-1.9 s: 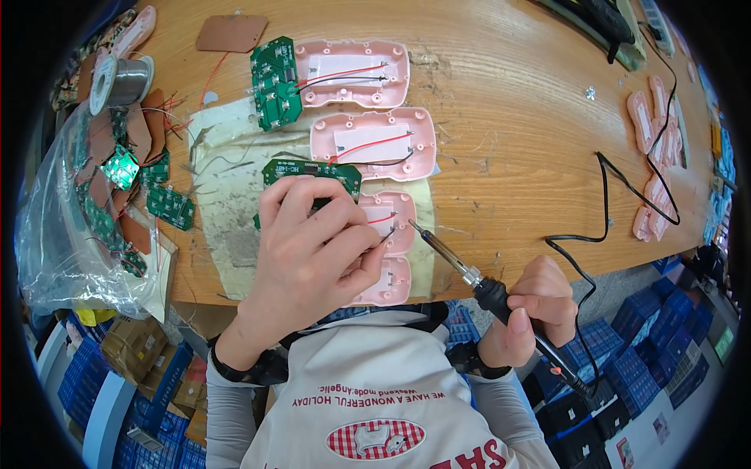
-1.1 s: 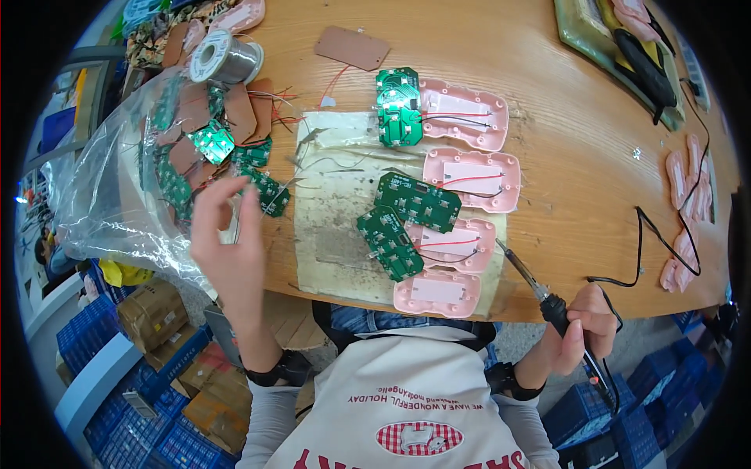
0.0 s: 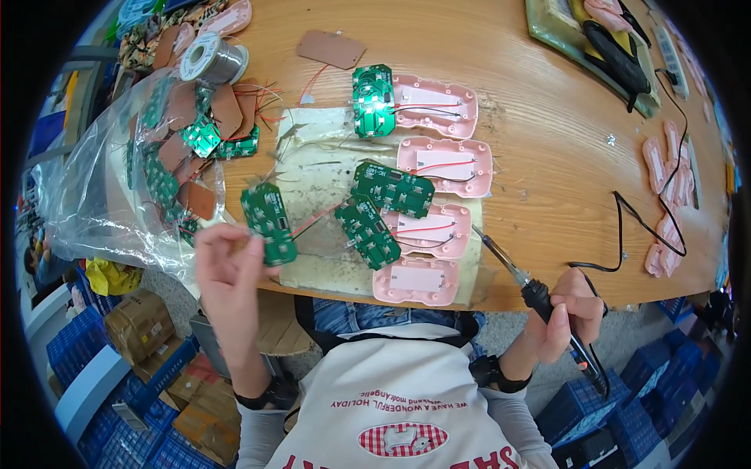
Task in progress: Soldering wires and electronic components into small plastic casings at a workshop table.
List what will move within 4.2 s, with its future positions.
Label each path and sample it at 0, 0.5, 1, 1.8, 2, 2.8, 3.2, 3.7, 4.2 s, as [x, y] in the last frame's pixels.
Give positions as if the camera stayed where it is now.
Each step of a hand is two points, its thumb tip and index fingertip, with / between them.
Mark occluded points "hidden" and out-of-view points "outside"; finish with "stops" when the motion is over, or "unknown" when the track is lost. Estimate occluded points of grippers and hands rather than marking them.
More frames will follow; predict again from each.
black soldering iron: [536, 295] [527, 302] [524, 300] [529, 301] [527, 299] [520, 324] [516, 327] [509, 327] [505, 326]
green circuit board with wires: [269, 223] [305, 255] [307, 255] [299, 248] [300, 250] [361, 262] hidden hidden hidden
left hand: [251, 239]/[236, 227] [313, 239]/[304, 226] [319, 237]/[311, 224] [296, 229]/[289, 219] [289, 224]/[289, 209] [413, 293]/[407, 290] [409, 284]/[404, 283] stops
right hand: [560, 307]/[562, 302] [551, 314]/[554, 310] [549, 310]/[552, 306] [549, 313]/[554, 310] [546, 309]/[554, 307] [539, 332]/[547, 328] [532, 333]/[541, 330] [522, 335]/[531, 332] [519, 334]/[527, 332]

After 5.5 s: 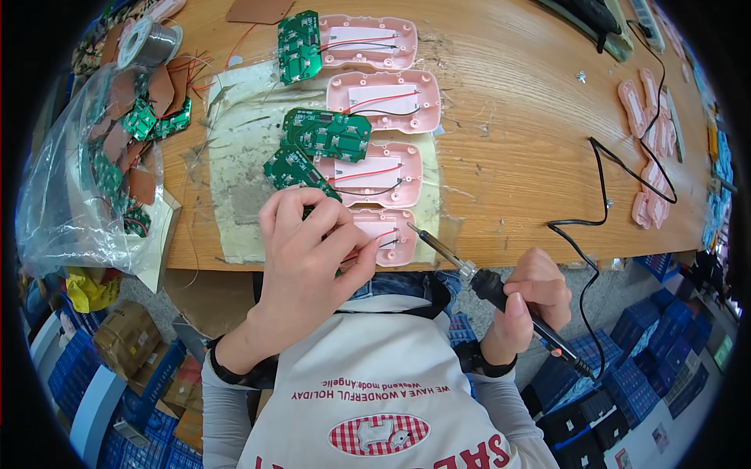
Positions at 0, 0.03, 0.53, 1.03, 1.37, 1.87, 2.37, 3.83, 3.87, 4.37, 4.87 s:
black soldering iron: [489, 285] [490, 285] [493, 284] [493, 287] [483, 297] [477, 303] [476, 304] [482, 295] stops
right hand: [506, 293]/[517, 291] [506, 293]/[517, 291] [512, 291]/[521, 289] [512, 296]/[521, 292] [503, 307]/[514, 301] [493, 312]/[503, 304] [493, 314]/[502, 307] [498, 304]/[508, 300] stops

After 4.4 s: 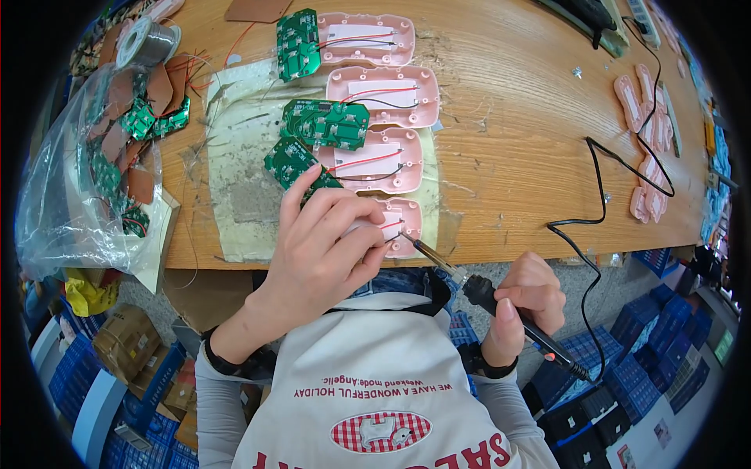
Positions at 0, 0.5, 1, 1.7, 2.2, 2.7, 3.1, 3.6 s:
black soldering iron: [480, 291] [480, 291] [524, 271] [535, 182] [531, 169] [537, 162] [548, 158] [559, 146]
pink plastic casing: [391, 226] [392, 227] [389, 228] [378, 238] [315, 323] [238, 286] hidden hidden
pink plastic casing: [372, 161] [372, 161] [372, 161] [377, 169] [300, 261] hidden hidden hidden
green circuit board with wires: [297, 165] [297, 165] [297, 165] [303, 172] [247, 246] hidden hidden hidden
pink plastic casing: [383, 96] [383, 96] [383, 96] [383, 96] [324, 172] stops
green circuit board with wires: [326, 123] [326, 123] [326, 123] [325, 126] [285, 209] [280, 201] stops
left hand: [372, 245]/[372, 241] [372, 247]/[369, 243] [371, 248]/[368, 244] [373, 264]/[391, 188] [304, 331]/[297, 289] [245, 301]/[225, 279] [296, 193]/[288, 180] [252, 255]/[252, 244]
right hand: [496, 299]/[506, 295] [497, 300]/[507, 296] [548, 283]/[548, 278] [558, 200]/[562, 192] [557, 181]/[551, 178] [572, 167]/[559, 173] [585, 163]/[571, 171] [594, 156]/[581, 160]

